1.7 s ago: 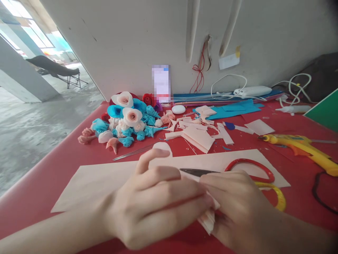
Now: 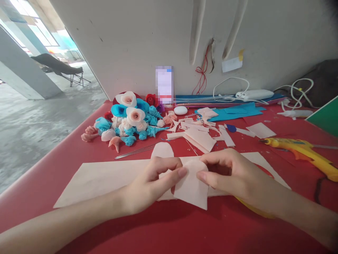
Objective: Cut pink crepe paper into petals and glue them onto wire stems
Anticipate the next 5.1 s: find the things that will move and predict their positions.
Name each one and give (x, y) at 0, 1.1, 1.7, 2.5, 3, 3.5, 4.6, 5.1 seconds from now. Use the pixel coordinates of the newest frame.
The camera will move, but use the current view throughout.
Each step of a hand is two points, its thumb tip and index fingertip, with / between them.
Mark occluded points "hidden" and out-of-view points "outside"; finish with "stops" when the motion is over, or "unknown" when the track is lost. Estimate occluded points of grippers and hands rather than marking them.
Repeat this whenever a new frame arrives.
small stack of pink paper petals: (192, 182) (190, 182) (180, 175) (181, 174) (170, 162) (179, 103) (187, 113) (183, 111)
scissors with red and yellow handles: (247, 203) (247, 203) (247, 203) (247, 203) (229, 180) (227, 147) (232, 150) (235, 151)
left hand: (185, 166)/(171, 189) (194, 183)/(190, 181) (190, 175)/(189, 182) (191, 176)/(177, 202) (182, 163)/(172, 191) (199, 106)/(198, 138) (202, 116)/(201, 144) (197, 112)/(203, 136)
right hand: (196, 177)/(205, 189) (198, 156)/(189, 157) (191, 177)/(184, 183) (211, 142)/(215, 154) (256, 189)/(226, 169) (222, 172)/(202, 157) unknown

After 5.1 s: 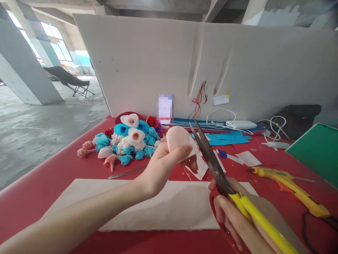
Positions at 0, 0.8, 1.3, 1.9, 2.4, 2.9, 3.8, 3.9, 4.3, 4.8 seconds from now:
small stack of pink paper petals: (181, 143) (183, 146) (185, 147) (177, 143) (170, 140) (169, 140) (170, 141) (170, 141) (167, 138) (167, 138)
scissors with red and yellow handles: (222, 182) (214, 185) (213, 183) (220, 162) (213, 163) (212, 166) (211, 167) (211, 167) (209, 163) (215, 165)
left hand: (192, 145)/(196, 166) (196, 150)/(192, 171) (197, 152)/(193, 174) (190, 143)/(190, 164) (186, 142)/(186, 157) (184, 142)/(185, 159) (184, 142)/(181, 162) (184, 142)/(181, 162) (182, 139)/(179, 162) (182, 139)/(180, 156)
right hand: (221, 190)/(207, 194) (211, 191)/(198, 196) (220, 195)/(200, 197) (220, 184)/(215, 155) (216, 184)/(218, 160) (222, 191)/(219, 163) (222, 191)/(217, 166) (221, 191)/(217, 166) (211, 197)/(216, 160) (204, 205)/(221, 155)

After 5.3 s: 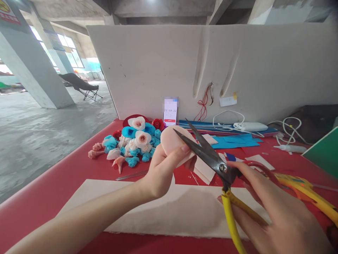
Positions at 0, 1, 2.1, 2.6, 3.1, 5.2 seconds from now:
small stack of pink paper petals: (176, 143) (178, 145) (182, 146) (180, 144) hidden (204, 166)
scissors with red and yellow handles: (223, 169) (224, 170) (220, 182) (228, 175) (226, 171) (249, 234)
left hand: (191, 144)/(188, 163) (191, 145)/(189, 170) (194, 147)/(192, 169) (193, 145)/(192, 169) (193, 147)/(204, 159) (211, 173)/(202, 191)
right hand: (231, 199)/(232, 166) (236, 196)/(234, 166) (225, 197)/(207, 179) (229, 204)/(222, 168) (240, 199)/(229, 166) (268, 238)/(249, 229)

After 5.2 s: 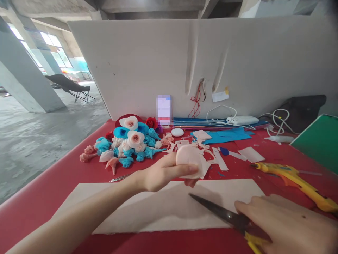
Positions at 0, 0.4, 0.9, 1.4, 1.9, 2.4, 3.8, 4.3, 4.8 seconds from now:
small stack of pink paper petals: (190, 161) (206, 186) (208, 191) (196, 189) (179, 171) (181, 179) (175, 182) stops
scissors with red and yellow handles: (240, 222) (232, 233) stops
left hand: (200, 168)/(192, 186) (215, 196)/(203, 212) (212, 199)/(200, 214) (190, 218)/(172, 239) (157, 190)/(160, 189) (164, 189)/(175, 186) (161, 206)/(178, 195) stops
right hand: (258, 224)/(241, 217) (212, 176)/(204, 182) (211, 182)/(208, 185) (205, 181)/(201, 185) (179, 163)/(179, 161) (181, 177)/(183, 176) (183, 163)/(185, 159) (179, 169)/(181, 162) (179, 158)/(180, 151)

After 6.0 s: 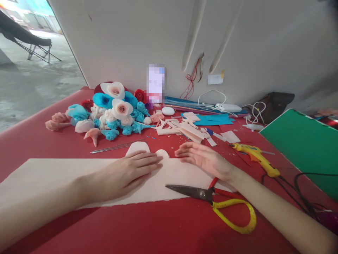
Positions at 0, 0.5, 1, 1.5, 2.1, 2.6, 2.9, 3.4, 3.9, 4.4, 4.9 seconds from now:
folded pink crepe paper rectangle: (192, 132) (192, 132) (192, 132) (191, 131) (210, 127) (219, 131) (221, 134) (207, 124) (206, 155) (208, 130) (210, 137)
left hand: (149, 175)/(167, 167) (149, 175)/(166, 167) (147, 175)/(166, 167) (147, 175)/(166, 168) (198, 136)/(194, 151) (201, 134)/(186, 154) (197, 133)/(186, 153) (196, 125)/(186, 146) (205, 145)/(207, 136) (199, 147)/(198, 148) (184, 119)/(188, 138)
right hand: (191, 147)/(183, 146) (183, 130)/(178, 128) (193, 126)/(193, 124) (188, 126)/(188, 124) (202, 126)/(198, 123) (214, 133)/(202, 125) (214, 137)/(201, 121) (204, 145)/(198, 141) (207, 154)/(217, 156) (201, 147)/(196, 143) (207, 149)/(199, 142)

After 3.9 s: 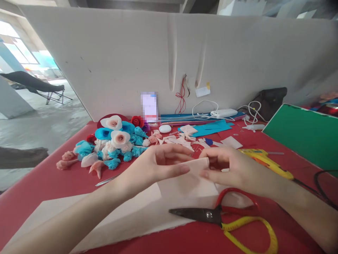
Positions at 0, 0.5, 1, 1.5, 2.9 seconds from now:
folded pink crepe paper rectangle: (187, 182) (190, 154) (189, 163) (190, 170) (196, 185)
left hand: (192, 167)/(195, 156) (191, 167)/(190, 168) (171, 144)/(178, 161) (187, 158)/(191, 168) (181, 182)/(195, 199)
right hand: (199, 173)/(210, 175) (192, 167)/(189, 163) (198, 169)/(191, 162) (201, 157)/(210, 172) (216, 172)/(217, 185)

